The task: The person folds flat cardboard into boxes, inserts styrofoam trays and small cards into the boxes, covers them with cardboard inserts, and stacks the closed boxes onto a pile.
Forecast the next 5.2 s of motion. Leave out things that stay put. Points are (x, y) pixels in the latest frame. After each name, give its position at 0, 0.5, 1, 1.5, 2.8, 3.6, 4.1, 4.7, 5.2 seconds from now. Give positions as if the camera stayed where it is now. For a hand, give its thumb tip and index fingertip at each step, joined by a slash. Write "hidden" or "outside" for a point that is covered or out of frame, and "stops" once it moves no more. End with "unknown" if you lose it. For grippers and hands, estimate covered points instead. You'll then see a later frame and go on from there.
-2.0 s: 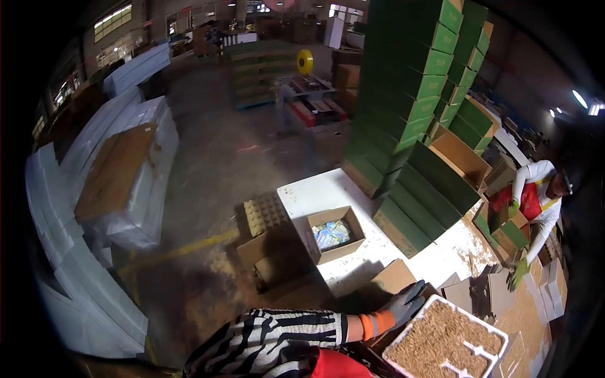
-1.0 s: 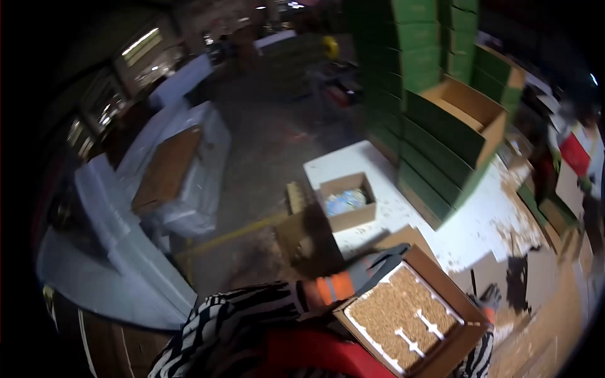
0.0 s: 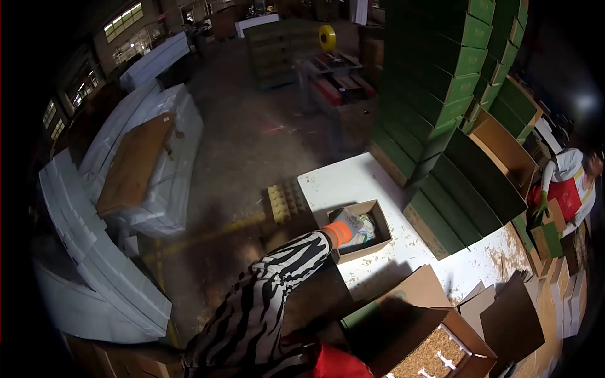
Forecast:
green and brown cardboard box: (433, 348) (433, 348) (433, 348) (428, 358) (544, 173) (505, 144) stops
small printed card: hidden (350, 227) (458, 370) hidden hidden hidden hidden hidden hidden
cardboard insert sheet: (512, 321) (511, 342) (526, 359) (432, 368) (549, 152) hidden hidden hidden hidden
green and brown cardboard box: (397, 302) (397, 302) (397, 302) (397, 302) (397, 302) (426, 341) (423, 350) (446, 377) outside
left hand: (350, 227)/(352, 227) (345, 222)/(342, 220) (434, 354)/(453, 348) (428, 342)/(434, 318) (433, 134)/(435, 128) (413, 302)/(403, 281) (405, 316)/(398, 291) (448, 359)/(454, 353) (489, 348)/(507, 327)
right hand: (507, 359)/(510, 355) outside unknown

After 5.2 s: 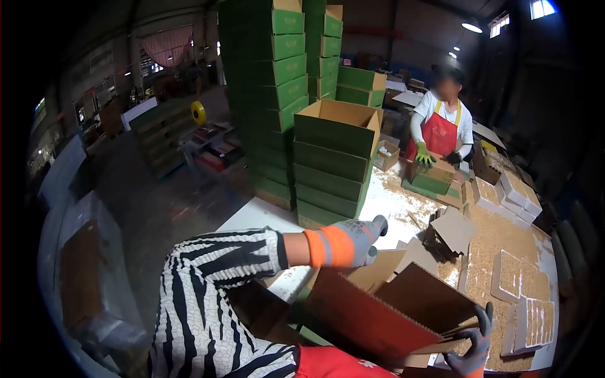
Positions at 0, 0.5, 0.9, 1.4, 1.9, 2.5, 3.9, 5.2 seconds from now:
green and brown cardboard box: (388, 312) (395, 309) (399, 304) (401, 303) (393, 311) (418, 321) (389, 302) (391, 305)
styrofoam tray of sawdust: (477, 337) (477, 337) (477, 337) (477, 337) (477, 337) (477, 337) (469, 301) (385, 312)
left hand: (370, 254)/(376, 234) (356, 283)/(364, 275) (377, 258)/(381, 289) (371, 256)/(370, 233) (377, 283)/(376, 257) (401, 294)/(397, 265) (366, 268)/(363, 254) (270, 254)/(270, 246)
right hand: (444, 346)/(463, 336) (428, 359)/(427, 329) (397, 348)/(399, 329) (437, 319)/(449, 294) (428, 319)/(441, 294) (469, 319)/(450, 315) (496, 343)/(497, 332) (459, 248)/(459, 242)

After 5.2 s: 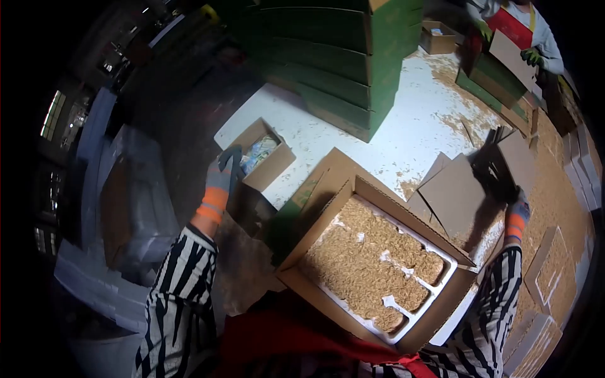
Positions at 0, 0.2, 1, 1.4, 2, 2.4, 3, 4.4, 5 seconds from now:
green and brown cardboard box: (376, 265) (376, 265) (376, 265) (376, 265) (382, 279) (383, 257) (564, 118) outside outside
cardboard insert sheet: (516, 163) (535, 156) (561, 255) (431, 289) (368, 267) (373, 262) (551, 82) hidden hidden
green and brown cardboard box: (317, 189) (317, 189) (317, 189) (317, 189) (317, 189) (317, 189) (317, 189) (374, 258) (313, 267)
left hand: (235, 160)/(238, 149) (246, 155)/(242, 148) (238, 132)/(242, 127) (306, 261)/(308, 212) (320, 239)/(328, 205) (341, 245)/(342, 217) (248, 23)/(244, 10) (300, 198)/(279, 168) (347, 256)/(351, 223)
right hand: (514, 197)/(517, 188) (537, 209)/(539, 203) (507, 355)/(520, 344) outside/(465, 373) (385, 316)/(392, 280) (429, 305)/(451, 285) (582, 261)/(574, 205) (461, 311)/(471, 296) (373, 305)/(382, 284)

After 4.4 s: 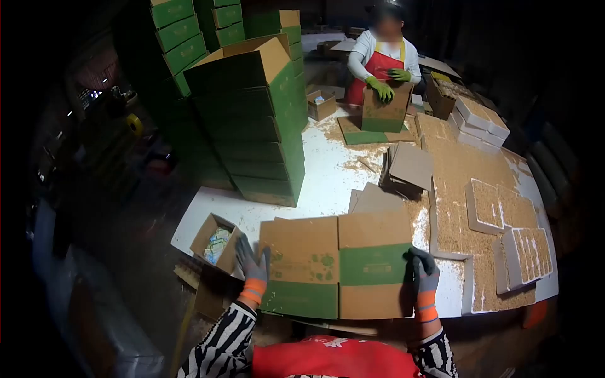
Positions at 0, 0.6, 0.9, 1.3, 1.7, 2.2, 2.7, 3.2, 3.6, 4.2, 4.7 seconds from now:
green and brown cardboard box: (336, 265) (298, 296) (309, 257) (299, 267) (315, 249) (305, 263) (291, 282) (329, 258) (316, 272) (312, 271) (327, 268)
styrofoam tray of sawdust: (487, 283) (487, 283) (487, 283) (487, 283) (487, 283) (487, 283) (487, 283) (487, 283) (487, 283) (482, 287) (456, 295)
left hand: (267, 254)/(244, 239) (318, 279)/(309, 254) (235, 250)/(248, 233) (284, 243)/(297, 235) (262, 195)/(250, 190) (302, 231)/(304, 251) (269, 239)/(241, 221) (247, 232)/(265, 236) (280, 232)/(280, 221) (277, 232)/(279, 230) (290, 232)/(291, 227)
right hand: (414, 258)/(415, 248) (354, 293)/(353, 281) (399, 254)/(398, 239) (338, 277)/(354, 240) (382, 320)/(403, 322) (329, 309)/(328, 289) (318, 297)/(319, 264) (389, 290)/(390, 276) (396, 316)/(422, 285) (472, 308)/(483, 312) (461, 318)/(469, 314)

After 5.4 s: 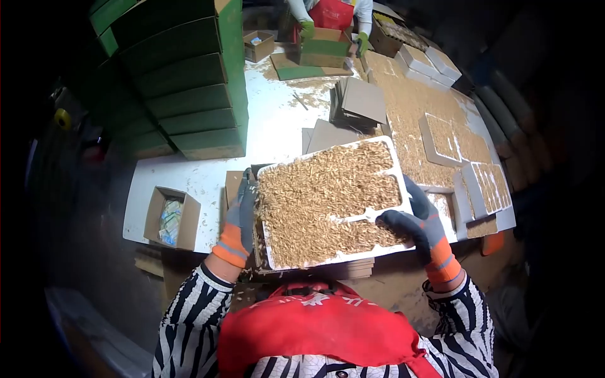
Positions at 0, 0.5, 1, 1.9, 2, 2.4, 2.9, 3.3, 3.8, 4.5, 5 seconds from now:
green and brown cardboard box: (165, 13) (165, 13) (165, 13) (165, 13) (165, 13) (165, 13) (165, 13) (165, 13) (165, 13) (182, 20) (186, 12)
green and brown cardboard box: (257, 222) (312, 215) (311, 213) (311, 213) (311, 213) (312, 230) (317, 213) (313, 213) (352, 45) outside outside
styrofoam tray of sawdust: (333, 203) (309, 216) (307, 216) (307, 216) (307, 216) (307, 216) hidden hidden hidden hidden hidden
cardboard insert sheet: (333, 135) (333, 135) (330, 148) (400, 147) (401, 147) (312, 171) (307, 219) (306, 218) (346, 45) hidden hidden
left hand: (251, 183)/(265, 179) (255, 190)/(249, 173) (153, 228)/(152, 221) (154, 219)/(152, 220) (149, 216)/(147, 216) (273, 222)/(270, 185) (253, 215)/(249, 195) (293, 223)/(268, 204) (136, 78)/(128, 66) (129, 54)/(128, 42) (197, 168)/(178, 150)
right hand: (388, 216)/(394, 179) (358, 194)/(365, 189) (333, 160)/(344, 151) (413, 146)/(414, 137) (416, 148)/(417, 138) (349, 205)/(332, 190) (371, 218)/(355, 207) (342, 211)/(349, 190) (416, 88)/(391, 75) outside (349, 152)/(366, 135)

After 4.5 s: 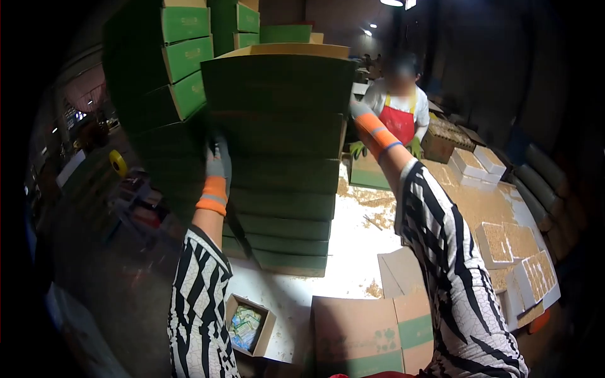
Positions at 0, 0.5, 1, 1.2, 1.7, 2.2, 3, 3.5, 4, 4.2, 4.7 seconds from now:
green and brown cardboard box: (279, 134) (328, 162) stops
green and brown cardboard box: (279, 83) (265, 83) (265, 83) (265, 83) (265, 83) (265, 83) (265, 83) (265, 83) (265, 83) hidden hidden
green and brown cardboard box: (373, 335) (373, 335) (404, 324) (424, 333) (431, 356) (410, 344) (420, 358) (373, 350) (340, 343) (339, 339) (385, 336)
styrofoam tray of sawdust: (535, 277) (535, 277) (535, 277) (535, 277) (535, 277) (535, 277) (535, 277) (535, 277) (530, 287) (528, 289) (476, 288)
left hand: (215, 151)/(213, 136) (302, 301)/(283, 281) (311, 336)/(286, 328) (379, 362)/(375, 347) (403, 363)/(389, 354) (410, 359)/(394, 342) (409, 354)/(394, 340) (356, 323)/(350, 317) (316, 315)/(307, 311) (316, 315)/(306, 308) (354, 321)/(345, 313)
right hand: (335, 99)/(338, 108) (436, 287)/(449, 269) (467, 317)/(465, 310) (463, 322)/(463, 310) (468, 374)/(476, 356) outside/(428, 374) (463, 322)/(455, 315) (467, 377)/(465, 370) (531, 311)/(538, 306) (530, 311)/(538, 303) (514, 322)/(517, 312)

